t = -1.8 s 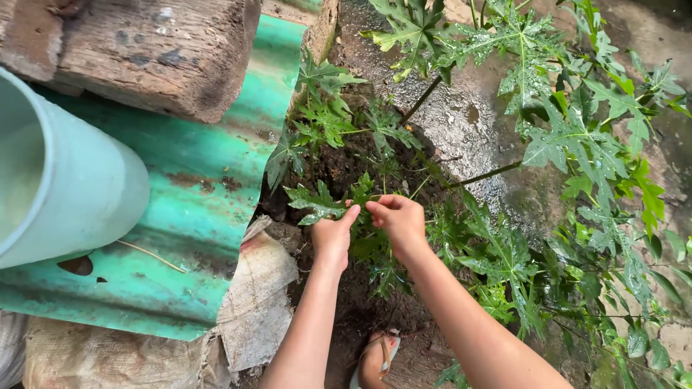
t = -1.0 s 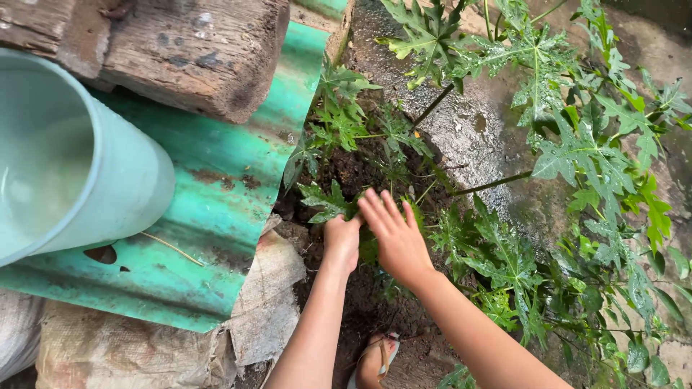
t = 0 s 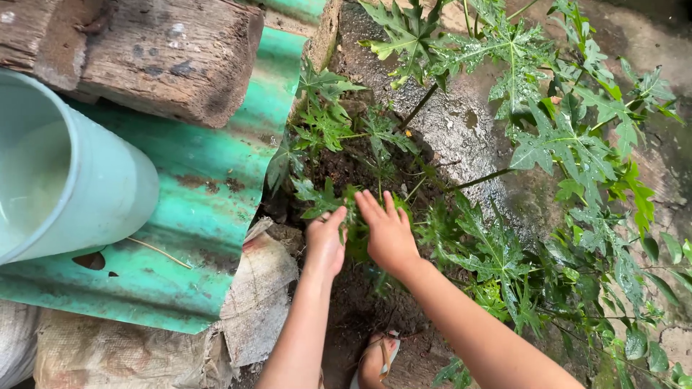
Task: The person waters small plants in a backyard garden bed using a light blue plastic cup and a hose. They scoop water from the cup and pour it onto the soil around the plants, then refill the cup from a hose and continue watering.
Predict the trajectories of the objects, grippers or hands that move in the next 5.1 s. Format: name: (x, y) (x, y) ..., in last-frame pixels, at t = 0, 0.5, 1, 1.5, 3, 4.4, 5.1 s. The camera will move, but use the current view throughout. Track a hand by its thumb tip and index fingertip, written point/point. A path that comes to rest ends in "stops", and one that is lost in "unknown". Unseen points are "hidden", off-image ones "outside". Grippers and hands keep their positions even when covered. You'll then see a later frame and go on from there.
left hand: (345, 207)/(342, 207) (300, 172)/(284, 157) (301, 165)/(303, 171) (301, 173)/(306, 178) (272, 180)/(285, 174) (528, 337)/(513, 316) (512, 301)/(499, 289)
right hand: (382, 237)/(358, 192) (339, 171)/(336, 162) (314, 128)/(329, 139) (363, 134)/(371, 145) (315, 173)/(311, 170) outside/(537, 376) (532, 328)/(524, 316)

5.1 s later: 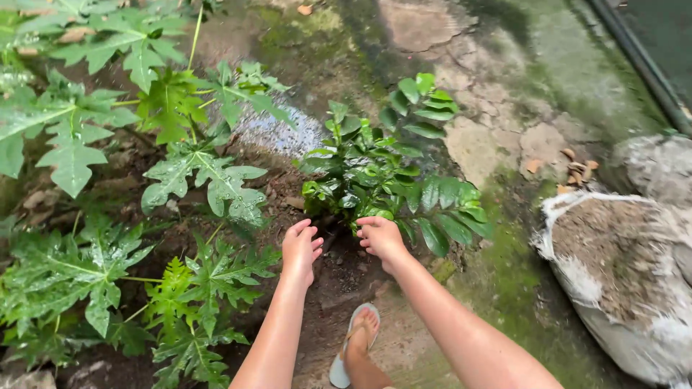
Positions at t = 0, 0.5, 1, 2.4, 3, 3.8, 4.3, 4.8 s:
left hand: (313, 229)/(309, 222) (316, 220)/(312, 216) (339, 186)/(334, 189) (335, 197)/(333, 199) (324, 213)/(323, 211) (325, 219)/(327, 221) (372, 201)/(366, 209) (376, 186)/(377, 187)
right hand: (364, 231)/(359, 224) (338, 218)/(345, 213) (334, 188)/(343, 199) (353, 211)/(351, 206) (369, 228)/(368, 224) (362, 239)/(358, 251) (420, 243)/(416, 244) (401, 185)/(415, 178)

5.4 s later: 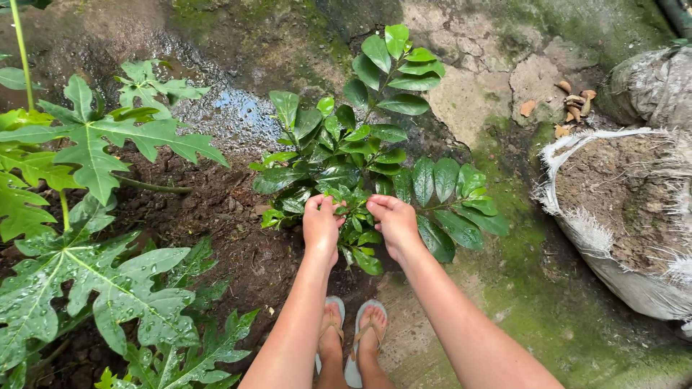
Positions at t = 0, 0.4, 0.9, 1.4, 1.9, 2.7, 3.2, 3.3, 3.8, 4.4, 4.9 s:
left hand: (326, 198)/(330, 196) (329, 194)/(331, 196) (340, 193)/(337, 176) (297, 142)/(296, 127) (315, 139)/(311, 133) (335, 142)/(334, 142) (328, 147)/(327, 147) (326, 146)/(321, 146) (300, 139)/(298, 141) (198, 193)/(196, 182) outside
right hand: (368, 203)/(370, 198) (396, 214)/(388, 212) (419, 218)/(420, 215) (424, 159)/(420, 150) (359, 122)/(351, 117) (338, 134)/(341, 130) (345, 107)/(340, 101) (361, 102)/(359, 96) (371, 99)/(371, 88) (330, 98)/(296, 58) (194, 88)/(158, 47)

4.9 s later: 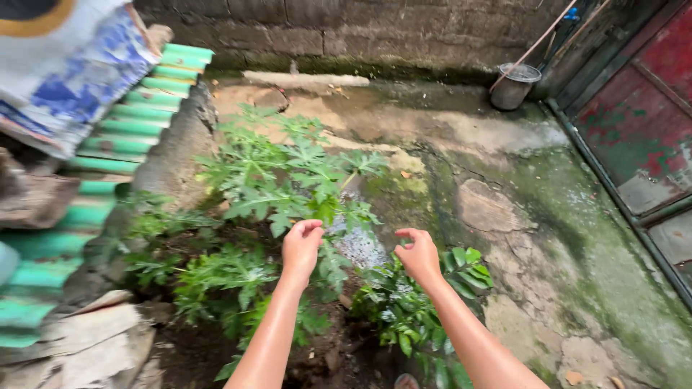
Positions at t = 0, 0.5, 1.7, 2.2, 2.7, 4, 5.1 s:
light blue plastic cup: (4, 263) (4, 263) (4, 263) outside (45, 255) (158, 274) (129, 268)
left hand: (321, 232)/(321, 225) (193, 233)/(198, 221) outside outside outside/(7, 247) (146, 252)/(165, 240) (99, 251)/(125, 240)
right hand: (398, 250)/(395, 235) (299, 244)/(291, 229) (22, 256)/(42, 242) (29, 262)/(56, 259) (99, 247)/(120, 249) (185, 263)/(180, 265) (160, 241)/(163, 252)

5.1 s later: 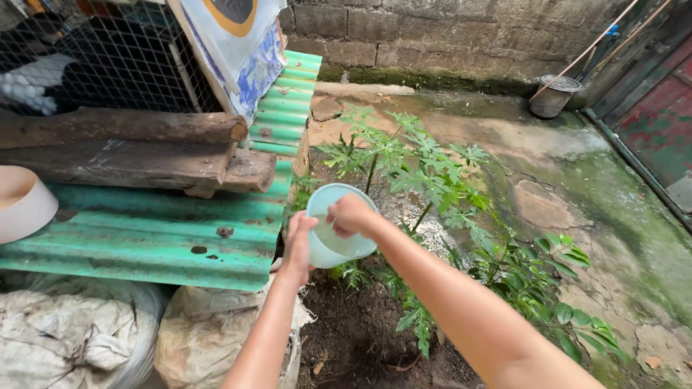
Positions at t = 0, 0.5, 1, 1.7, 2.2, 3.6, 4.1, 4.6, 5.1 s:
light blue plastic cup: (339, 227) (300, 243) (261, 240) (284, 221) (263, 217) (214, 204) (246, 203) (196, 214) (217, 210)
left hand: (315, 212)/(308, 209) (274, 230)/(267, 229) (230, 236)/(224, 234) (253, 215)/(248, 213) (236, 215)/(229, 216) (195, 202)/(198, 203) (233, 203)/(234, 199) (174, 218)/(175, 215) (202, 207)/(203, 203)
right hand: (331, 212)/(330, 222) (322, 197)/(320, 200) (326, 185)/(331, 193) (272, 216)/(273, 219) (325, 168)/(325, 177) (282, 153)/(279, 157) (251, 216)/(254, 226) (271, 173)/(268, 184) (222, 198)/(230, 199)

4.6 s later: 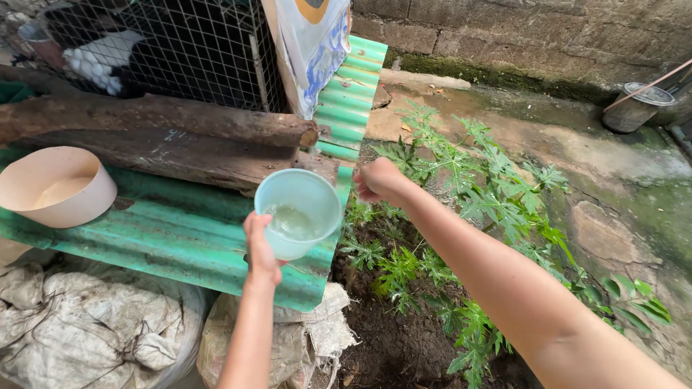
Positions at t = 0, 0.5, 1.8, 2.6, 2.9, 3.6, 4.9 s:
light blue plastic cup: (297, 213) (325, 214) (431, 222) (462, 241) (485, 240) (561, 269) (613, 272)
left hand: (267, 211)/(262, 205) (299, 204)/(293, 196) (414, 205)/(404, 199) (444, 223)/(434, 218) (467, 223)/(451, 215) (549, 248)/(523, 239) (630, 257)/(636, 247)
right hand: (363, 170)/(356, 182) (320, 196)/(322, 196) (428, 212)/(427, 216) (557, 258)/(543, 260) (616, 216)/(591, 223) (600, 251)/(600, 258) (651, 275)/(629, 261)

